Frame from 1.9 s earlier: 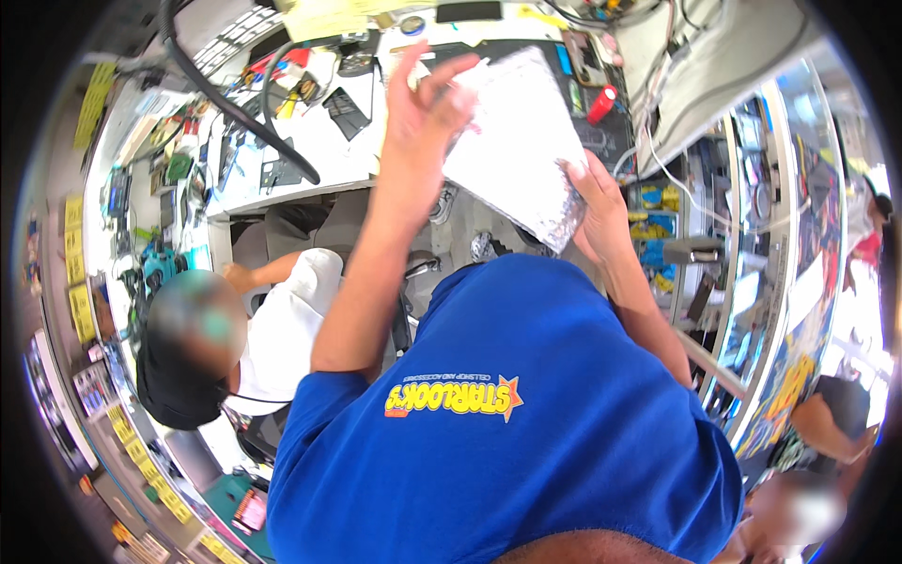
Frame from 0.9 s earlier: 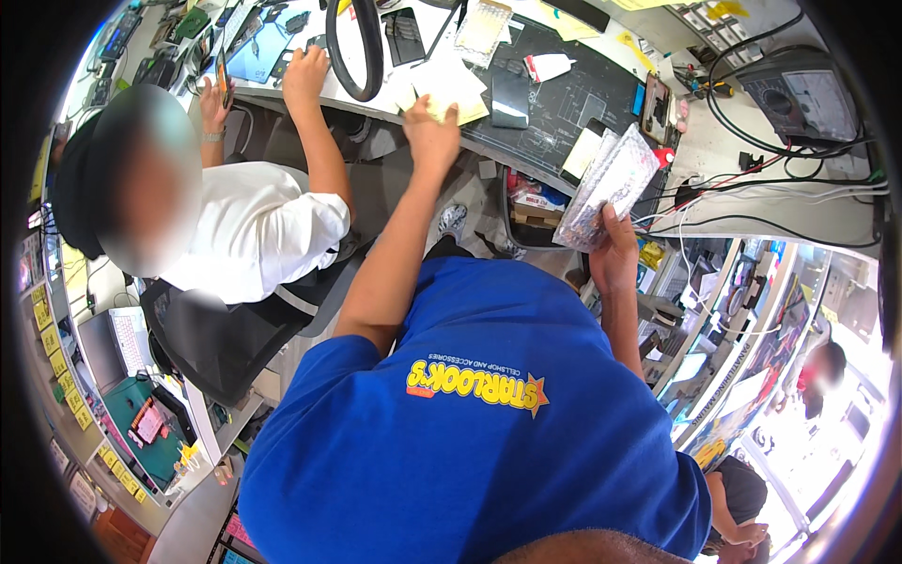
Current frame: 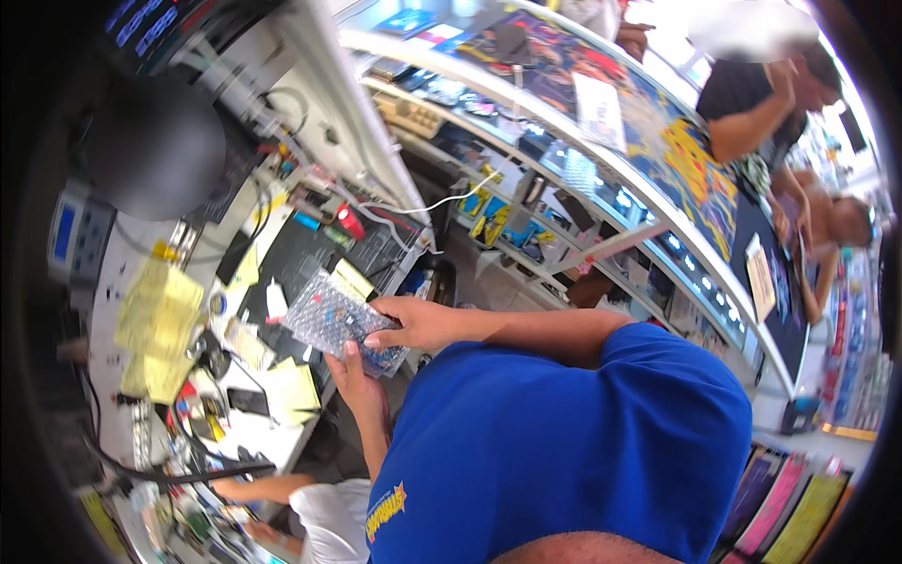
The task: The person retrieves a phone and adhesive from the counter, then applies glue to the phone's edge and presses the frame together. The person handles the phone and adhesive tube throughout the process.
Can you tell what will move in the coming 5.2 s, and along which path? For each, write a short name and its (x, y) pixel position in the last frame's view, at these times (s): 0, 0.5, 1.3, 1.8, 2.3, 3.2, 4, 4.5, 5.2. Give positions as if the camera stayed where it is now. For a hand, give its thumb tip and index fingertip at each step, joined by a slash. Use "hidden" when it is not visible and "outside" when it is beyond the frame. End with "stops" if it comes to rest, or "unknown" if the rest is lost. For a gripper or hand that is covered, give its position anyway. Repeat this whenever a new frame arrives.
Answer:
bubble-wrapped phone screen packet: (342, 324) (412, 258) (344, 446) (331, 402) (341, 393) (343, 433) (347, 383) (342, 389) (353, 405)
left hand: (348, 342)/(337, 323) (405, 269)/(391, 238) (318, 447)/(332, 435) (302, 396)/(320, 389) (312, 390)/(328, 380) (317, 427)/(319, 413) (317, 390)/(321, 394) (311, 391)/(316, 391) (316, 399)/(316, 391)
right hand: (375, 342)/(372, 325) (585, 123)/(601, 114) (454, 266)/(444, 265) (533, 208)/(535, 218) (531, 206)/(533, 211) (394, 313)/(383, 300) (313, 380)/(294, 346) (316, 370)/(306, 342) (301, 380)/(291, 351)

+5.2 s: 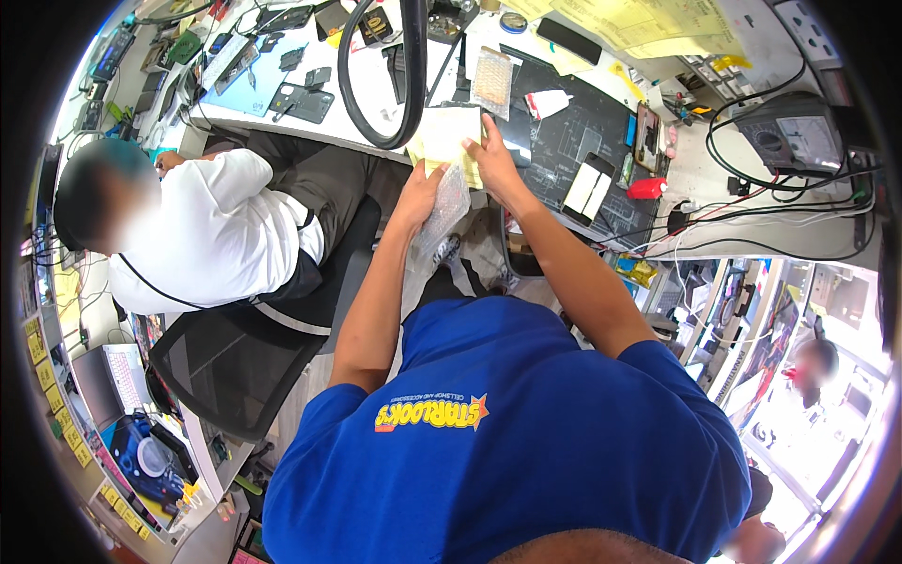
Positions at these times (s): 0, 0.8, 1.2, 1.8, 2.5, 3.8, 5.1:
bubble-wrapped phone screen packet: (445, 209) (438, 202) (432, 220) (438, 267) (384, 288) (415, 260) (417, 262)
phone with yellow repair form: (451, 141) (450, 143) (445, 152) (460, 198) (398, 215) (440, 192) (436, 192)
loose yellow paper slip: (466, 127) (466, 127) (466, 127) (466, 127) (454, 113) (605, 95) (605, 95)
narrow bubble-wrap sleeve with orange print: (492, 82) (492, 82) (491, 66) (492, 68) (492, 68) (510, 74) (493, 55)
left hand: (445, 164)/(444, 158) (436, 163)/(440, 156) (433, 175)/(437, 168) (453, 224)/(451, 210) (395, 242)/(396, 232) (431, 218)/(434, 209) (429, 215)/(428, 203)
right hand: (463, 142)/(485, 120) (488, 105)/(484, 68) (480, 103)/(500, 69) (484, 135)/(486, 118) (473, 108)/(484, 92) (531, 83)/(554, 62) (487, 62)/(523, 36)

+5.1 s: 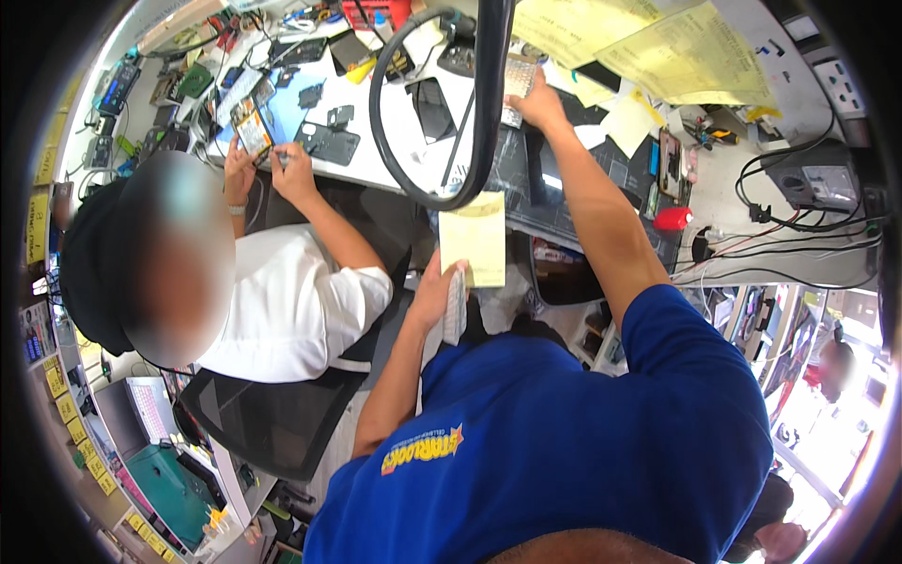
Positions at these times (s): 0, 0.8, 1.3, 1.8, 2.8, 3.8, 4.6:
bubble-wrapped phone screen packet: (455, 306) (502, 313) (516, 325) (528, 327) (532, 325) (513, 339) (513, 345)
phone with yellow repair form: (472, 238) (552, 242) (563, 247) (568, 240) (569, 241) (568, 258) (575, 260)
left hand: (465, 260)/(462, 245) (546, 270)/(545, 255) (565, 277)/(562, 251) (572, 273)/(567, 242) (571, 275)/(569, 245) (562, 290)/(559, 259) (560, 295)/(564, 252)
right hand: (511, 95)/(545, 65) (567, 218)/(598, 165) (595, 203)/(597, 176) (599, 204)/(609, 179) (583, 192)/(598, 155) (589, 217)/(607, 203) (576, 179)/(528, 231)

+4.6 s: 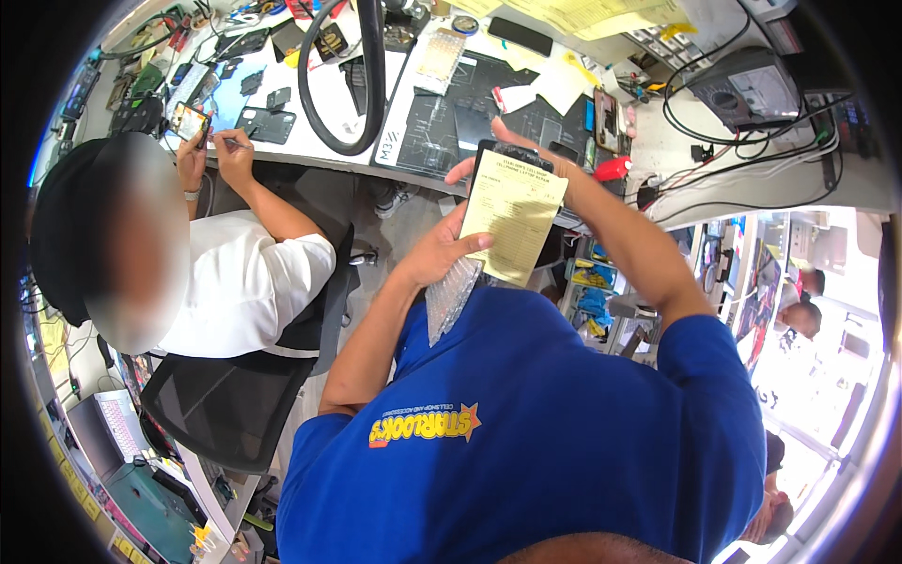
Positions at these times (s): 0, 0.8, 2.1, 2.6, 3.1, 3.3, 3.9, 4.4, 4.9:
bubble-wrapped phone screen packet: (451, 296) (392, 214) (395, 141) (414, 138) (460, 95) (462, 92) (472, 92) (464, 80) (485, 97)
phone with yellow repair form: (510, 211) (415, 140) (489, 111) (489, 111) (489, 111) (489, 111) (489, 111) (489, 111) hidden
black phone screen panel: (474, 127) (474, 127) hidden (471, 126) (555, 194) (555, 209) (532, 173) (517, 130) (502, 153)
left hand: (491, 237)/(494, 199) (372, 170)/(396, 185) (391, 126)/(407, 124) (409, 116)/(416, 114) (467, 85)/(435, 79) (472, 83)/(446, 80) (484, 87)/(454, 80) (493, 104)/(464, 60) (480, 138)/(466, 111)
right hand: (494, 121)/(455, 182) (417, 133)/(418, 132) (443, 124)/(452, 122) (461, 134)/(485, 130) (555, 197)/(552, 208) (558, 212)/(553, 222) (534, 177)/(531, 189) (502, 151)/(514, 151) (738, 336)/(738, 368)

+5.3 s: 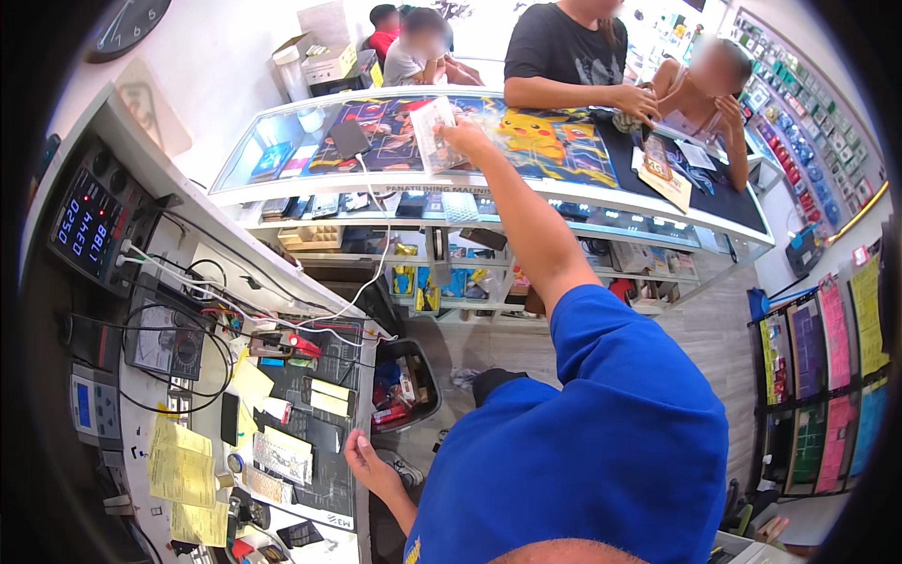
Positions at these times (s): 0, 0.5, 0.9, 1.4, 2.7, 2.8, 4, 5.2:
white bubble-wrapped packet: (435, 134) (412, 420) (561, 513) hidden hidden hidden hidden hidden
left hand: (361, 440)/(356, 433) (455, 430)/(442, 421) (588, 520)/(573, 519) outside outside outside outside (667, 462)/(666, 445)
right hand: (428, 134)/(436, 134) (431, 413)/(409, 405) (555, 507)/(546, 508) unknown

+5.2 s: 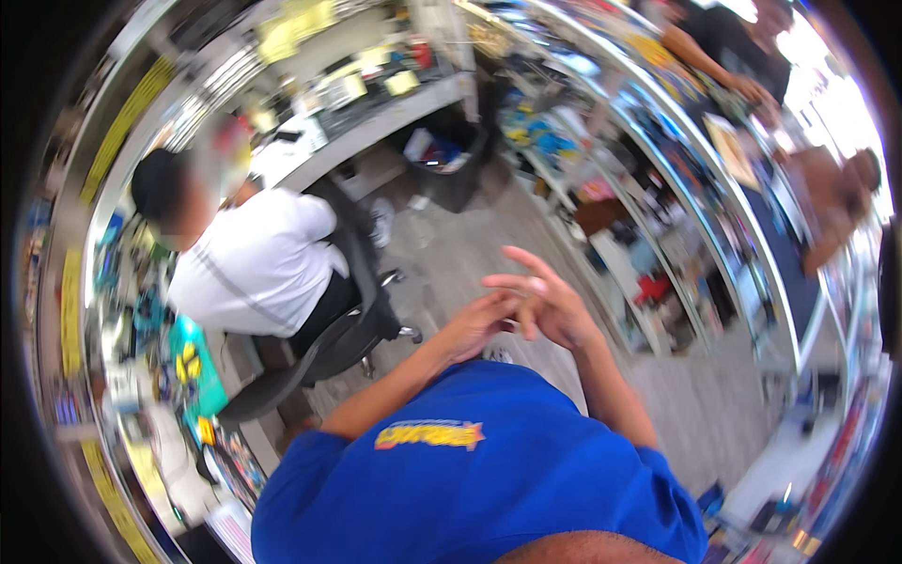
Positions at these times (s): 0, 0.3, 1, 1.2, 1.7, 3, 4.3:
thin rubber band: hidden (505, 209) (485, 124) (457, 100) hidden hidden hidden
left hand: (510, 300)/(529, 300) (469, 207)/(474, 218) (468, 125)/(475, 130) (446, 138)/(456, 144) (392, 171)/(402, 174) (456, 306)/(455, 305) (426, 130)/(424, 134)
right hand: (541, 278)/(507, 252) (544, 202)/(522, 200) (487, 99)/(475, 100) (463, 92)/(450, 99) (348, 88)/(348, 86) (275, 145)/(271, 143) (543, 113)/(544, 114)

